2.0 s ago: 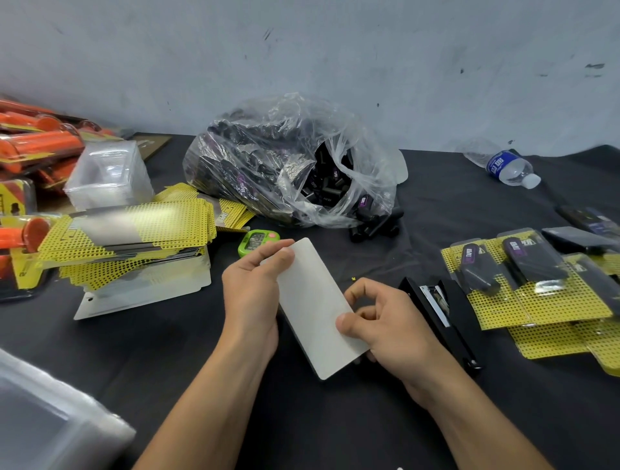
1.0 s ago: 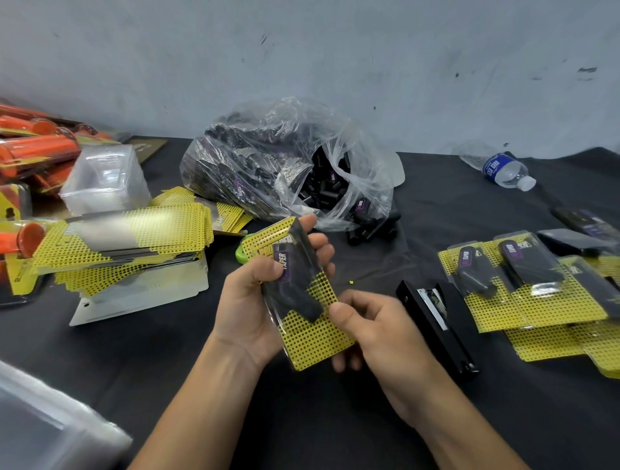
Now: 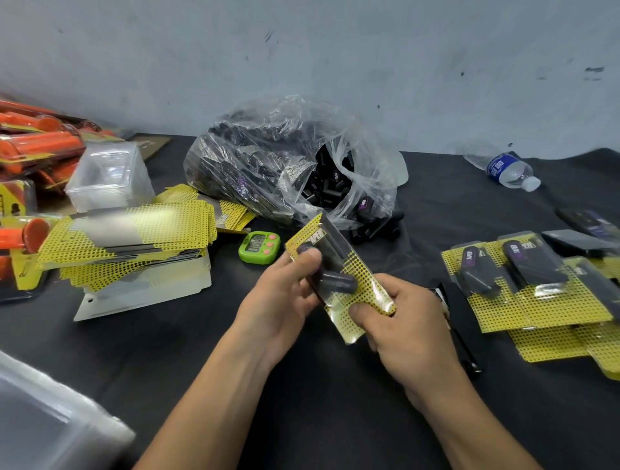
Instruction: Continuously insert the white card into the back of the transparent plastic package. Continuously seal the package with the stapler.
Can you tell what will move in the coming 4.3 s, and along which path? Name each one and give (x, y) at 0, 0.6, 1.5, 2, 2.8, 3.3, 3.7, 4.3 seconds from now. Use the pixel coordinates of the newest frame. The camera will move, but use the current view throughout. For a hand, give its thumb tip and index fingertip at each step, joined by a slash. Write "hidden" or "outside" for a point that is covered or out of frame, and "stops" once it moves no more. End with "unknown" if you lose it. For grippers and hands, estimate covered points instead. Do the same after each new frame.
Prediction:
yellow carded blister pack with black tool: (337, 278) (340, 274) (316, 265) (300, 254) (296, 254) (299, 249) (306, 237) (319, 236)
black stapler: (457, 334) (457, 334) (413, 306) (369, 315) (397, 329) (357, 352) (353, 312) (354, 307)
left hand: (319, 254)/(325, 244) (327, 271)/(330, 265) (310, 264)/(305, 249) (296, 254)/(293, 243) (290, 256)/(289, 246) (293, 253)/(290, 241) (296, 247)/(297, 228) (308, 250)/(311, 228)
right hand: (353, 307)/(349, 300) (358, 305)/(359, 278) (409, 322)/(427, 294) (347, 319)/(388, 291) (377, 284)/(383, 310) (344, 383)/(362, 337) (340, 352)/(342, 296) (337, 337)/(339, 291)

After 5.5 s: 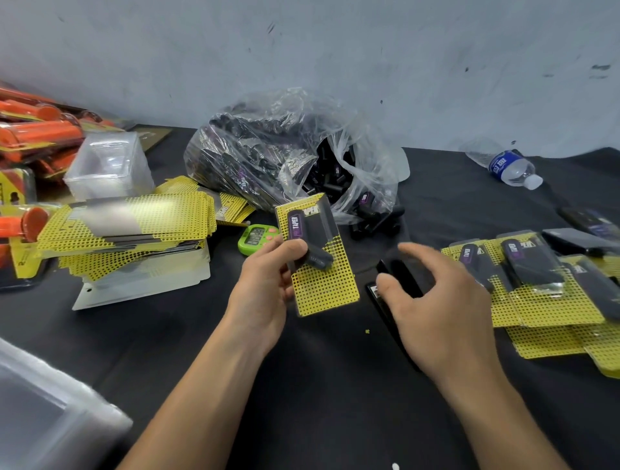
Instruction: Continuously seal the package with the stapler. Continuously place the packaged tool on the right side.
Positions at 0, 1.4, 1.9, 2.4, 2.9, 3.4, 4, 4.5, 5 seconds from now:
yellow carded blister pack with black tool: (317, 255) (328, 297) (331, 279) (344, 280) (337, 264) (478, 287) (462, 275) stops
black stapler: (399, 296) (410, 318) stops
yellow backing card with white back: hidden hidden hidden hidden hidden hidden hidden (52, 211) (10, 217)
left hand: (306, 246)/(307, 234) (319, 244)/(318, 242) (318, 262)/(324, 257) (320, 245)/(342, 236) (316, 242)/(330, 242) (514, 289)/(483, 252) (380, 263)/(348, 210) (61, 269)/(56, 243) (4, 284)/(11, 270)
right hand: (380, 272)/(391, 250) (349, 283)/(327, 269) (361, 281)/(343, 262) (366, 268)/(361, 251) (341, 287)/(348, 244) (527, 307)/(551, 276) (431, 304)/(415, 298) (162, 245)/(138, 188) (132, 205)/(127, 210)

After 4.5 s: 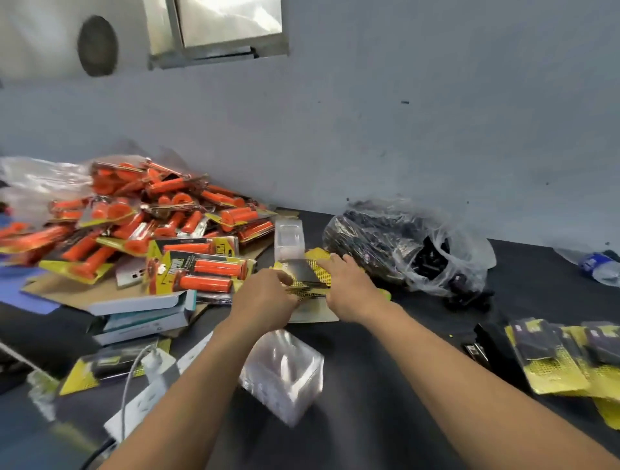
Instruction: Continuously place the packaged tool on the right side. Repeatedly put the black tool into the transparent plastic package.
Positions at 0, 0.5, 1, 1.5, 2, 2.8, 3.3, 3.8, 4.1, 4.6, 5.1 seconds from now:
yellow backing card with white back: (305, 270) (291, 271) (339, 343) (371, 376) (355, 374) stops
clear plastic blister shell: hidden (280, 359) (276, 354) (275, 352) (429, 365) (425, 398) (427, 385) (432, 375) (434, 373) (442, 379) (450, 400)
clear plastic bag of black tools: (405, 246) (405, 246) (405, 246) (405, 246) (405, 246) (405, 246) (405, 246) (394, 262) (399, 273) (408, 264) (408, 264)
left hand: (300, 298)/(293, 285) (273, 302)/(269, 296) (254, 327)/(247, 310) (265, 316)/(251, 305) (389, 345)/(392, 339) (391, 375)/(373, 348) (406, 368)/(381, 341) (411, 353)/(395, 343) (412, 356)/(395, 338) (420, 364)/(405, 344) (409, 381)/(414, 343)
right hand: (333, 294)/(321, 260) (321, 269)/(314, 271) (400, 358)/(378, 348) (399, 400)/(400, 381) (478, 377)/(452, 370) (459, 397)/(465, 360) (411, 302)/(423, 265) (393, 310)/(397, 310) (441, 299)/(434, 304) (411, 313)/(403, 281) (425, 345)/(434, 339)

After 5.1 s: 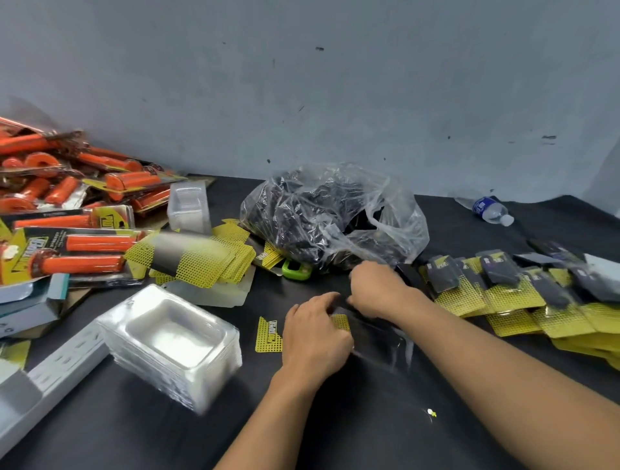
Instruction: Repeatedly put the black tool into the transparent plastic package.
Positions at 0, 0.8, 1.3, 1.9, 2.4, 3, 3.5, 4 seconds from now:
clear plastic blister shell: (376, 341) (379, 348) (380, 351) (376, 354) (370, 326) (371, 329) (335, 315) (350, 298)
black angled tool: hidden (369, 308) (391, 307) (395, 303) (414, 296) (394, 310) (395, 303) (372, 322)
left hand: (337, 331)/(341, 293) (352, 318)/(354, 300) (355, 322)/(352, 291) (332, 310)/(326, 272) (323, 299)/(294, 262) (356, 309)/(363, 312) (331, 315)/(318, 312) (352, 321)/(347, 306)
right hand: (352, 294)/(359, 287) (380, 312)/(387, 307) (402, 302)/(384, 296) (400, 304)/(398, 294) (421, 297)/(415, 288) (395, 315)/(394, 295) (397, 306)/(403, 291) (368, 327)/(379, 326)

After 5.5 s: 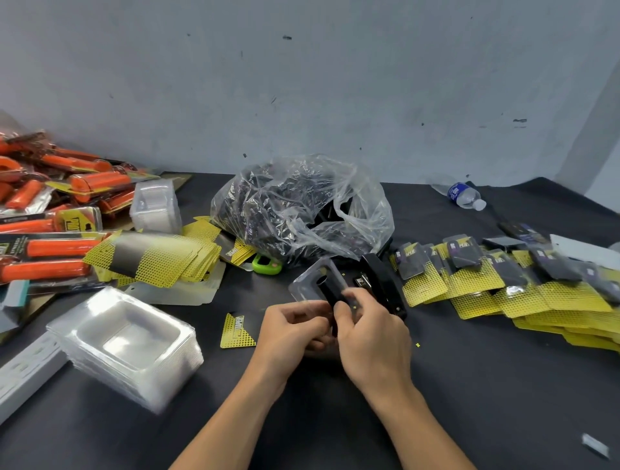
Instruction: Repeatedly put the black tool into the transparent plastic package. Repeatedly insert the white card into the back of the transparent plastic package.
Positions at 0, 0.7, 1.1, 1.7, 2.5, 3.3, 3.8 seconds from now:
yellow backing card with white back: (239, 331) (294, 325) (284, 343) (339, 291) (322, 277) (325, 298) (324, 287)
clear plastic blister shell: (324, 287) (263, 308) (264, 307) (279, 283) (316, 237) (301, 247) (297, 248)
black angled tool: (334, 291) (271, 300) (258, 293) (284, 287) (315, 232) (300, 247) (303, 245)
left hand: (326, 327)/(338, 310) (259, 287)/(270, 288) (244, 281)/(253, 277) (275, 272)/(282, 270) (311, 226)/(313, 229) (295, 248)/(303, 249) (302, 247)/(303, 252)
right hand: (338, 298)/(343, 284) (328, 326)/(312, 310) (291, 354)/(305, 318) (374, 295)/(362, 295) (346, 274)/(338, 277) (348, 293)/(342, 297) (352, 289)/(346, 298)

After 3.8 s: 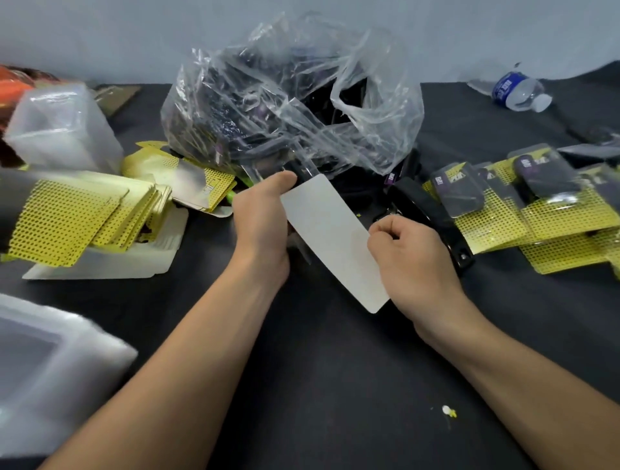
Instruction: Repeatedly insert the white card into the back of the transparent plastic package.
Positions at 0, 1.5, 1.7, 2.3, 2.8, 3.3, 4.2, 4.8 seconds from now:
yellow backing card with white back: (336, 241) (336, 266) (340, 284) (371, 279) (371, 277) (368, 270) (357, 259) (360, 264)
clear plastic blister shell: (289, 179) (290, 180) (301, 187) (344, 190) (347, 192) (348, 187) (337, 174) (334, 177)
black angled tool: (298, 174) (299, 181) (311, 189) (351, 189) (352, 189) (354, 185) (342, 176) (340, 180)
left hand: (296, 177)/(298, 186) (293, 178)/(303, 183) (310, 186)/(316, 192) (311, 206)/(312, 233) (324, 229)/(325, 189) (336, 244)/(324, 173) (311, 227)/(319, 211) (311, 210)/(302, 242)
right hand: (377, 238)/(369, 253) (371, 249)/(371, 270) (336, 251)/(345, 243) (365, 240)/(360, 249) (365, 236)/(359, 251) (366, 231)/(362, 257) (363, 256)/(349, 242) (363, 259)/(348, 245)

